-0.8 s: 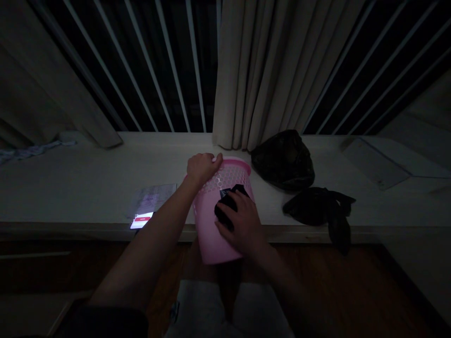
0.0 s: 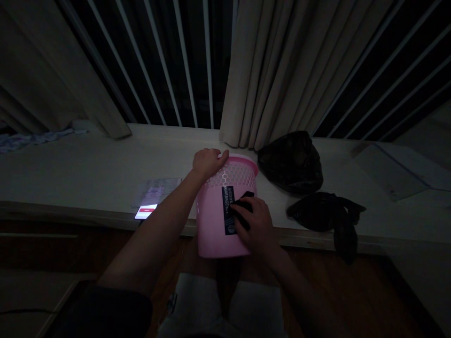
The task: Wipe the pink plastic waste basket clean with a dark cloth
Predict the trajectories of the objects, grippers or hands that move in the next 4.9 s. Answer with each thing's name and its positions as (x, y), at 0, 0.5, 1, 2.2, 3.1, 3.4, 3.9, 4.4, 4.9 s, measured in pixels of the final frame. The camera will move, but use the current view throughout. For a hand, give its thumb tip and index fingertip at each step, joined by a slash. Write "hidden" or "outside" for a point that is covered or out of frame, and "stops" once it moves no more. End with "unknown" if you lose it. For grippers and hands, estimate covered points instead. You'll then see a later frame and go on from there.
dark cloth: (242, 209) (238, 218) (226, 209) (219, 212) (231, 202) (235, 199) (214, 215) (234, 202) (235, 202)
left hand: (228, 151)/(219, 160) (234, 152)/(224, 159) (231, 152)/(221, 159) (235, 152)/(223, 162) (254, 160)/(232, 160) (252, 162)/(231, 159) (242, 160)/(224, 158) (249, 160)/(231, 156) (252, 161)/(232, 158)
right hand: (236, 213)/(230, 202) (234, 223)/(227, 212) (221, 226)/(214, 222) (217, 227)/(206, 224) (227, 219)/(218, 212) (229, 216)/(221, 207) (218, 220)/(211, 212) (230, 215)/(223, 206) (230, 218)/(223, 209)

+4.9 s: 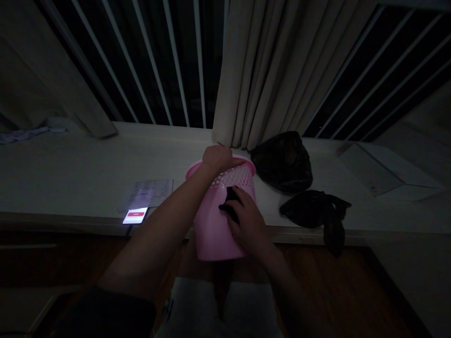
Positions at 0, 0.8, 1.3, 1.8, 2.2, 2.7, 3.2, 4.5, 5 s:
dark cloth: (230, 204) (229, 203) (223, 211) (218, 214) (221, 212) (236, 204) (225, 209) (221, 214) (232, 205)
right hand: (225, 220)/(219, 211) (220, 216)/(219, 209) (221, 215)/(219, 210) (219, 218)/(217, 213) (221, 215)/(220, 210) (225, 209)/(224, 204) (222, 211)/(221, 206) (216, 221)/(215, 215) (224, 213)/(221, 208)

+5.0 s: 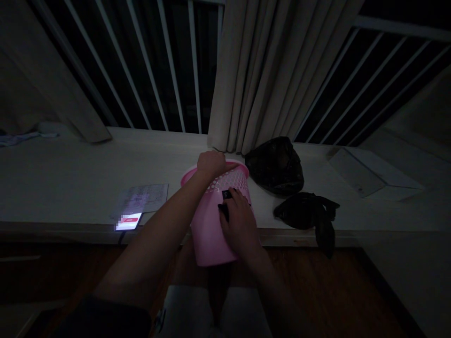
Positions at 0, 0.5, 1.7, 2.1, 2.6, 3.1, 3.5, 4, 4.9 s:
dark cloth: (225, 207) (222, 209) (226, 212) (218, 219) (229, 210) (215, 227) (216, 226) (225, 215) (226, 221)
right hand: (218, 215)/(215, 211) (217, 215)/(214, 211) (221, 219)/(216, 216) (219, 220)/(215, 218) (223, 216)/(218, 213) (211, 236)/(206, 235) (211, 234)/(206, 234) (218, 221)/(213, 215) (221, 219)/(212, 220)

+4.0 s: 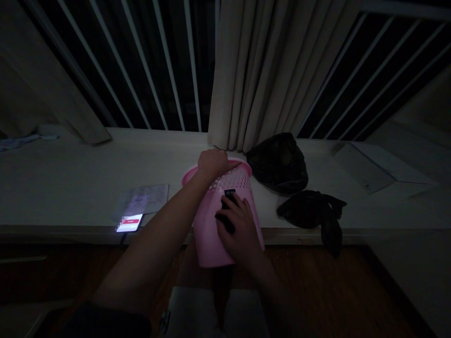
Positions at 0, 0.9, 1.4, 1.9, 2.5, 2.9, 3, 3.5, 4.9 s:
dark cloth: (227, 217) (228, 223) (231, 225) (231, 226) (231, 225) (231, 226) (232, 225) (232, 234) (239, 233)
right hand: (220, 223)/(214, 216) (223, 221)/(214, 222) (227, 220)/(218, 219) (229, 219)/(222, 217) (230, 216)/(232, 214) (231, 217)/(225, 221) (230, 218)/(224, 225) (227, 238)/(224, 225) (234, 245)/(236, 216)

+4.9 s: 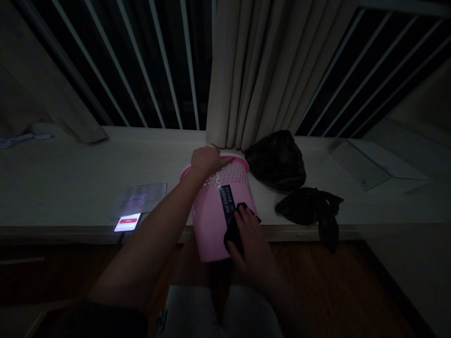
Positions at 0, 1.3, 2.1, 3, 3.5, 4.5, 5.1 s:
pink plastic waste basket: (221, 207) (210, 209) (212, 211) (212, 208) (209, 209) (212, 211) (213, 209)
dark cloth: (237, 229) (229, 220) (228, 230) (225, 221) (225, 222) (227, 226) (228, 226)
white basket rim ring: (218, 154) (194, 163) (204, 157) (211, 155) (205, 154) (207, 152) (213, 151)
left hand: (234, 158)/(215, 157) (129, 311)/(140, 291) (211, 152)/(196, 161) (219, 157)/(201, 160) (208, 153)/(204, 162) (210, 141)/(202, 153) (220, 150)/(209, 158)
right hand: (232, 241)/(234, 213) (223, 230)/(227, 206) (224, 244)/(223, 218) (219, 228)/(220, 206) (220, 229)/(222, 207) (225, 232)/(226, 210) (226, 234)/(226, 212)

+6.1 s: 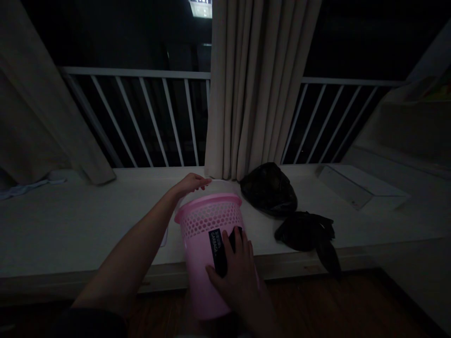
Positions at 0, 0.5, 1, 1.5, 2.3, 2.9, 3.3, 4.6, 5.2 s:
pink plastic waste basket: (215, 252) (214, 253) (214, 252) (215, 250) (214, 250) (216, 247) (216, 249) (210, 243) (211, 243)
dark cloth: (227, 252) (226, 253) (228, 252) (229, 249) (230, 249) (234, 246) (233, 247) (223, 241) (217, 259)
white basket rim ring: (206, 191) (200, 185) (208, 194) (210, 195) (213, 194) (211, 194) (210, 196) (217, 191) (213, 192)
left hand: (213, 180)/(206, 188) (207, 174)/(201, 181) (213, 190)/(206, 197) (215, 195)/(210, 202) (210, 192)/(206, 202) (174, 194)/(181, 203) (186, 210)/(190, 213) (215, 189)/(214, 195) (229, 188)/(217, 191)
right hand: (212, 265)/(223, 231) (213, 270)/(221, 235) (214, 266)/(224, 232) (215, 263)/(225, 230) (215, 262)/(227, 229) (219, 258)/(230, 228) (221, 257)/(232, 227) (208, 252)/(222, 224) (206, 274)/(213, 232)

